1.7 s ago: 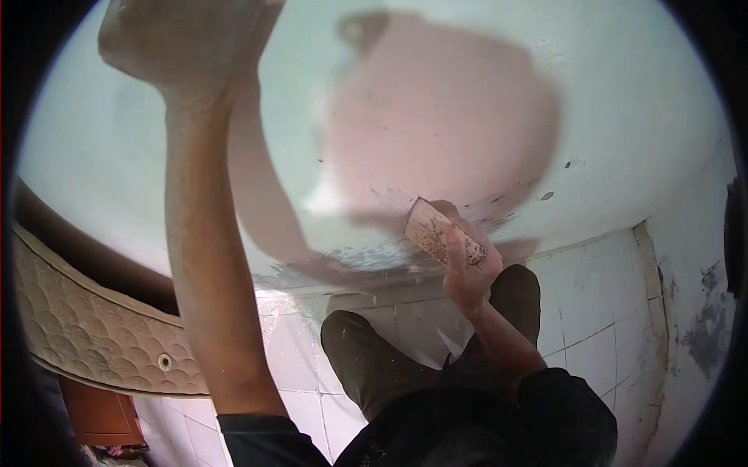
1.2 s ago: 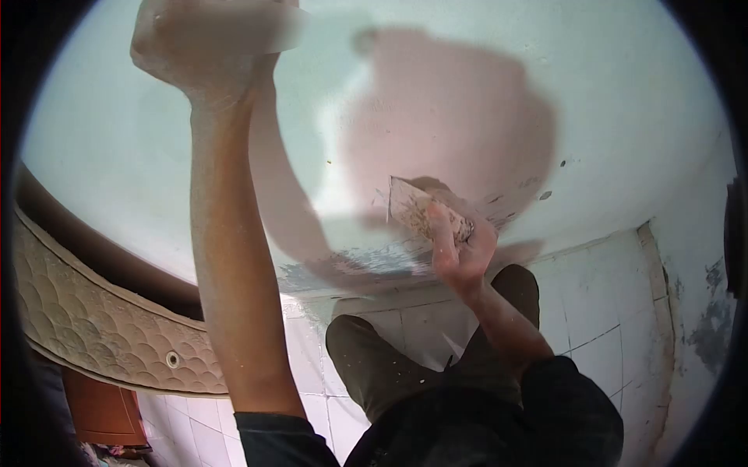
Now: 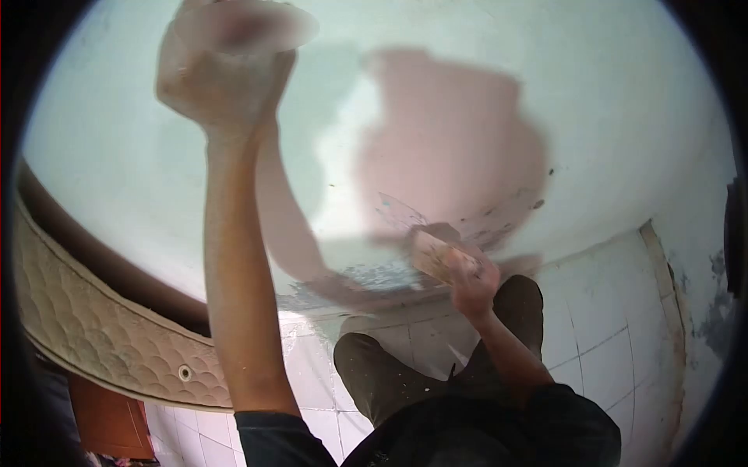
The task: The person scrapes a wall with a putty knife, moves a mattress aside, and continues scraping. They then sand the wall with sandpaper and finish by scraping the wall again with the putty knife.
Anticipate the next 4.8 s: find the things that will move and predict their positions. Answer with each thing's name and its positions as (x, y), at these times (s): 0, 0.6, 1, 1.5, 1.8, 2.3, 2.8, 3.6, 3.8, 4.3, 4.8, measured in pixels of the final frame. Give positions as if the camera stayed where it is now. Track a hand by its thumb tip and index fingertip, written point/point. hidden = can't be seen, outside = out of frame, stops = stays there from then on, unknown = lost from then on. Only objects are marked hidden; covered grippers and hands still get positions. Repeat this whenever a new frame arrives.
metal putty knife: (442, 257) (416, 236) (400, 229) (412, 239) (412, 245) (421, 241) (402, 221) (400, 223) (401, 222) (414, 237) (405, 227)
rolled red-brown sandpaper: (243, 26) (237, 26) (233, 37) (240, 37) (244, 25) (235, 18) (233, 17) (223, 18) (226, 18) stops
left hand: outside/(244, 7) outside/(239, 17) outside/(241, 17) (233, 3)/(232, 21) outside/(239, 18) outside/(237, 9) stops
right hand: (453, 254)/(453, 246) (426, 233)/(430, 220) (411, 223)/(410, 211) (419, 230)/(418, 219) (421, 240)/(421, 231) (428, 236)/(427, 225) (418, 214)/(415, 203) (417, 224)/(414, 211) (424, 226)/(423, 211) (421, 234)/(421, 222) (413, 218)/(410, 206)

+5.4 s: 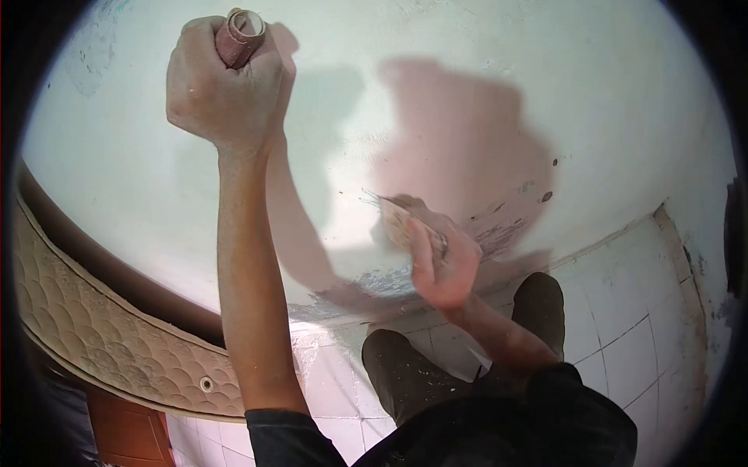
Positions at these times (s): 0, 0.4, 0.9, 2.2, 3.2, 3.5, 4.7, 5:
metal putty knife: (408, 228) (397, 216) (459, 255) (415, 224) (421, 235) (418, 233) (416, 232) (445, 254)
right hand: (420, 224)/(413, 209) (410, 217)/(403, 203) (462, 253)/(464, 243) (427, 218)/(423, 207) (427, 228)/(425, 217) (429, 226)/(424, 213) (416, 213)/(414, 204) (453, 249)/(456, 235)

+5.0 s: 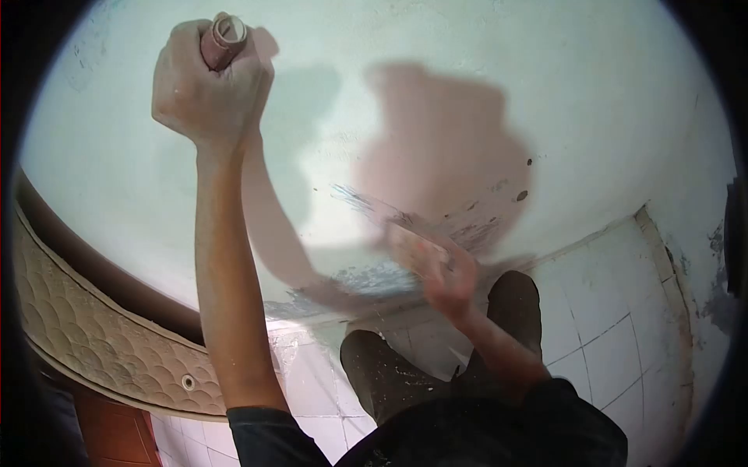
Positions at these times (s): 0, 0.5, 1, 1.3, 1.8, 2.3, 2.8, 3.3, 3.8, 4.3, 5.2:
metal putty knife: (417, 251) (414, 237) (430, 260) (433, 260) (433, 260) (469, 251) (468, 256) (473, 256) (458, 262) (445, 258) (434, 250)
rolled red-brown sandpaper: (223, 42) (210, 39) (209, 44) (205, 44) (208, 44) (220, 45) (227, 46) (230, 48) (224, 43) (224, 42) (214, 45)
right hand: (425, 245)/(428, 232) (429, 231)/(424, 228) (441, 258)/(438, 253) (443, 256)/(438, 253) (437, 257)/(439, 251) (463, 259)/(475, 253) (478, 253)/(477, 250) (495, 253)/(494, 254) (475, 259)/(470, 261) (454, 252)/(451, 250) (441, 241)/(438, 240)

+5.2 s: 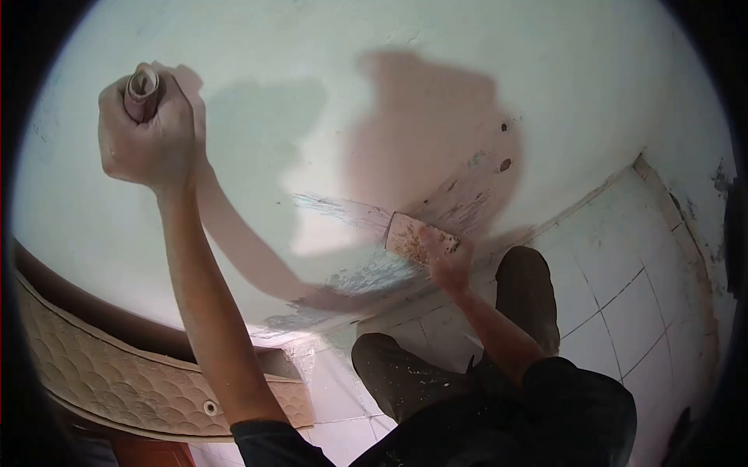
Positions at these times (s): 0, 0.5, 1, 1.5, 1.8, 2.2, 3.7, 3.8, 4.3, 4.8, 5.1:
metal putty knife: (418, 239) (430, 244) (388, 229) (426, 241) (421, 235) (417, 239) (342, 196) (382, 224) (408, 239) (408, 235) (415, 234)
rolled red-brown sandpaper: (143, 95) (145, 93) (141, 98) (144, 97) (141, 98) (140, 98) (131, 100) (135, 99) (258, 308) (313, 353) hidden
left hand: (150, 65)/(146, 85) (147, 63)/(143, 84) (149, 66)/(147, 87) (148, 66)/(144, 83) (146, 68)/(144, 84) (147, 66)/(144, 86) (139, 73)/(138, 92) (144, 70)/(138, 87) (220, 289)/(231, 238) (313, 346)/(304, 331) (361, 375)/(364, 368)
right hand: (424, 229)/(422, 228) (427, 231)/(421, 231) (391, 213)/(390, 215) (430, 231)/(428, 230) (424, 225)/(421, 223) (421, 230)/(420, 229) (342, 188)/(345, 182) (383, 215)/(387, 209) (413, 235)/(415, 232) (409, 224)/(420, 216) (410, 223)/(419, 216)

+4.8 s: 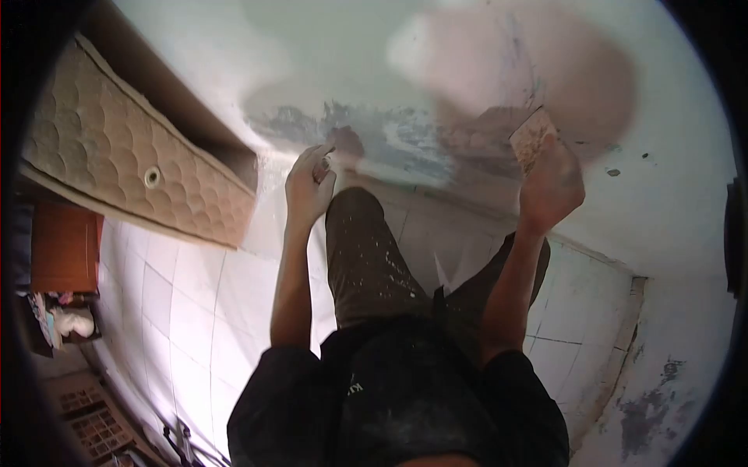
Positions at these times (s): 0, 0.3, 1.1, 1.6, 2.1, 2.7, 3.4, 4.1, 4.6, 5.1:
metal putty knife: (535, 141) (543, 147) (543, 144) (545, 144) (547, 145) (546, 146) (550, 156) stops
rolled red-brown sandpaper: (320, 170) hidden hidden (297, 317) (294, 320) (368, 426) hidden hidden hidden hidden
left hand: (327, 163)/(329, 141) (334, 227)/(341, 221) (287, 442)/(299, 435) (267, 450)/(257, 433) (274, 441)/(252, 428) (361, 441)/(385, 441) (405, 357)/(397, 394) (397, 354)/(388, 390) (413, 370)/(408, 390) (410, 387)/(409, 387)
right hand: (552, 136)/(554, 139) (555, 136)/(555, 138) (553, 135)/(562, 140) (552, 137)/(562, 140) (550, 138)/(562, 143) (557, 134)/(562, 140) (562, 137)/(557, 140) (555, 136)/(563, 141) stops

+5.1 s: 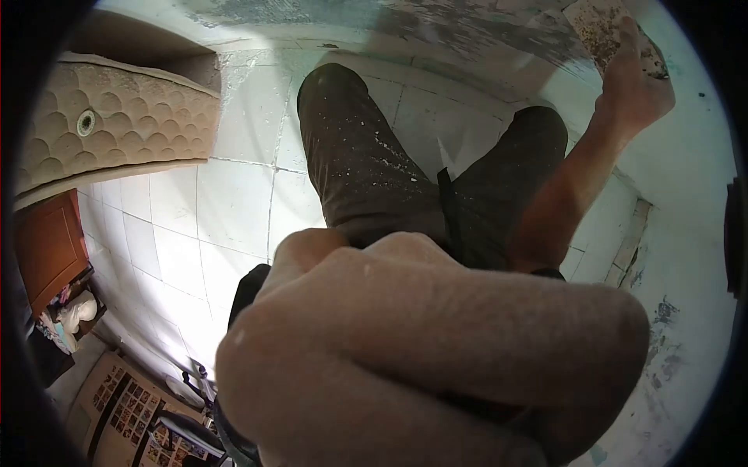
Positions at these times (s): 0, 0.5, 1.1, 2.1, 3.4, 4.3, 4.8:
metal putty knife: (612, 37) (609, 32) (610, 32) (581, 22) hidden (614, 6) (619, 14)
left hand: (492, 423)/(470, 386) (512, 454)/(498, 386) outside/(515, 370) (460, 318)/(473, 255) unknown
right hand: (623, 21)/(630, 32) (624, 22)/(632, 35) (627, 22)/(626, 30) (594, 28)/(596, 27) unknown

